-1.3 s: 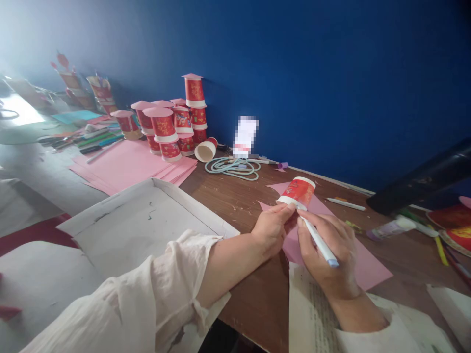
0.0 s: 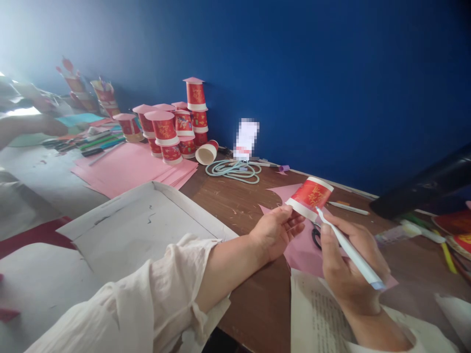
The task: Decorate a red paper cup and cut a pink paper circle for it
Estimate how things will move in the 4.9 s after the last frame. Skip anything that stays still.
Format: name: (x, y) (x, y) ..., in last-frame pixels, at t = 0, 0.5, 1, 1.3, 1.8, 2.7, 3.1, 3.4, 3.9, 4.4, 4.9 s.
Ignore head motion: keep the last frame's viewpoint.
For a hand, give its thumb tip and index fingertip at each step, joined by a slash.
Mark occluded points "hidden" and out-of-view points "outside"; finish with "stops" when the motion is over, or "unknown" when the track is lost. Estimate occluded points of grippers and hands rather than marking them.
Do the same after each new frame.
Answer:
white marker with light blue end: (350, 249) (337, 247) (339, 245) (339, 246) (347, 243) (343, 241) (341, 238) (339, 237) (337, 238) (343, 235) (352, 236)
left hand: (292, 207)/(295, 206) (301, 205)/(301, 212) (306, 207)/(305, 213) (305, 207)/(304, 214) (310, 209)/(308, 214) (308, 209)/(306, 214) (309, 209)/(306, 215) (310, 212)/(306, 217) (311, 213)/(306, 215) (312, 213)/(307, 216) (307, 211)/(305, 215)
right hand: (324, 228)/(325, 216) (312, 229)/(310, 217) (314, 228)/(312, 216) (315, 227)/(312, 217) (322, 225)/(323, 214) (316, 226)/(316, 217) (316, 223)/(317, 215) (316, 223)/(316, 215) (317, 224)/(315, 217) (322, 223)/(319, 216) (326, 224)/(326, 215)

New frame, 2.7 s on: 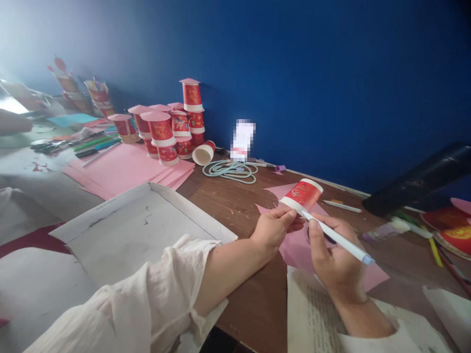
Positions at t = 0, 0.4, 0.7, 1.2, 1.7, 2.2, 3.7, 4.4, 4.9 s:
white marker with light blue end: (337, 237) (334, 234) (333, 234) (331, 234) (336, 232) (345, 232) (340, 228) stops
left hand: (304, 207)/(302, 213) (304, 207)/(302, 214) (305, 210)/(302, 215) (306, 211)/(302, 214) (307, 212)/(302, 214) (302, 210)/(301, 214) (309, 214)/(304, 219) (309, 216)/(305, 220) (308, 218)/(305, 222)
right hand: (311, 224)/(311, 215) (311, 221)/(312, 213) (311, 221)/(311, 214) (312, 222)/(310, 215) (317, 221)/(314, 214) (321, 222)/(320, 213) (317, 218)/(314, 210) stops

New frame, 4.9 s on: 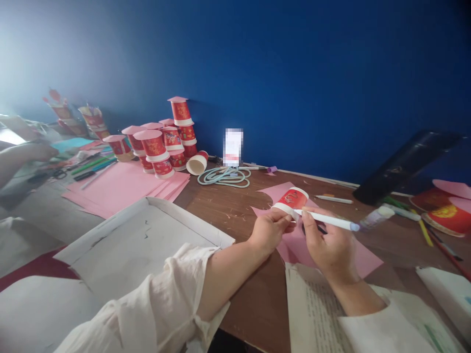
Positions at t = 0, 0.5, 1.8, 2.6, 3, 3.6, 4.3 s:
white marker with light blue end: (327, 220) (323, 221) (326, 221) (324, 219) (350, 225) (336, 217) (333, 217)
right hand: (305, 214)/(303, 209) (302, 217)/(300, 212) (304, 215)/(301, 210) (302, 215)/(300, 212) (321, 213)/(318, 206) (311, 213)/(309, 209) (309, 213)/(307, 209)

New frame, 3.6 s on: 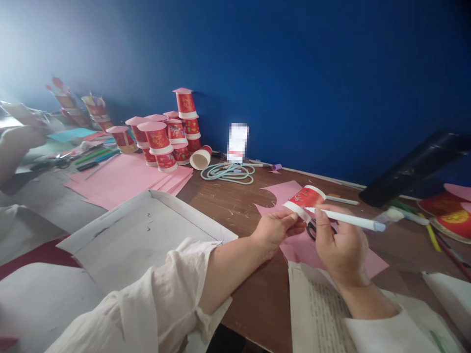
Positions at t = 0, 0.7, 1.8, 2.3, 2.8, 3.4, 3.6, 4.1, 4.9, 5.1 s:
white marker with light blue end: (345, 218) (342, 217) (346, 218) (341, 218) (340, 217) (351, 222) (355, 221) (348, 220) (336, 219) (336, 220)
right hand: (318, 212)/(316, 208) (316, 213)/(314, 208) (319, 212)/(317, 208) (315, 213)/(313, 209) (314, 214)/(312, 210) (321, 213)/(319, 208) (325, 212)/(323, 206) (320, 213)/(318, 208) (310, 216)/(307, 212) (310, 215)/(308, 211)

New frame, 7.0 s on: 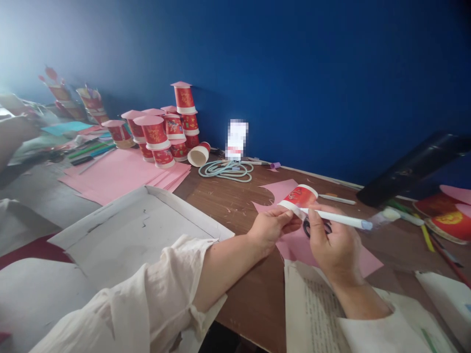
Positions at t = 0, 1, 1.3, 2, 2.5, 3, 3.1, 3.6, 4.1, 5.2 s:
red paper cup with white rim: (300, 200) (299, 199) (299, 199) (299, 200) (296, 194) (295, 189) (296, 191) (297, 193) (293, 190) (292, 195)
white marker with light blue end: (336, 218) (334, 218) (331, 218) (332, 218) (347, 226) (327, 222) (324, 222) (316, 224) (329, 235) (333, 224)
left hand: (299, 209)/(300, 214) (297, 209)/(301, 214) (300, 208)/(300, 214) (302, 210)/(300, 217) (286, 205)/(290, 205) (283, 201)/(288, 202) (282, 201)/(287, 203) (292, 204)/(292, 204) (292, 204)/(291, 206) (301, 209)/(299, 212)
right hand: (312, 213)/(309, 209) (309, 213)/(308, 209) (307, 214)/(306, 209) (307, 214)/(304, 209) (331, 209)/(328, 204) (306, 216)/(316, 209) (305, 217)/(315, 208) (303, 217)/(306, 211) (311, 217)/(312, 197) (304, 215)/(302, 210)

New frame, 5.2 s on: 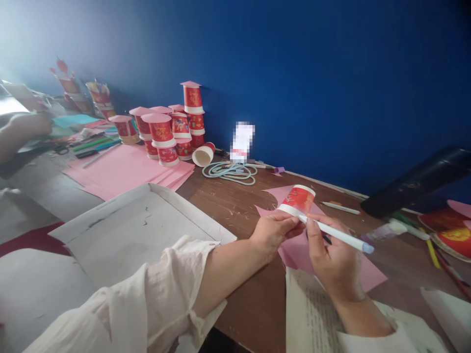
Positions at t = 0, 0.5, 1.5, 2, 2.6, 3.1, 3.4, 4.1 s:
white marker with light blue end: (339, 234) (340, 233) (339, 231) (361, 235) (344, 232) (343, 230) (339, 229) (362, 236)
left hand: (306, 217)/(303, 220) (306, 218)/(303, 221) (306, 219)/(303, 223) (296, 217)/(299, 220) (304, 220)/(304, 223) (309, 220)/(305, 225) (306, 218)/(303, 224) (293, 216)/(297, 217)
right hand: (309, 223)/(307, 219) (311, 223)/(308, 218) (311, 222)/(307, 217) (327, 221)/(324, 216) (316, 221)/(315, 216) (314, 222)/(313, 217) (312, 222)/(311, 220) (328, 223)/(325, 218)

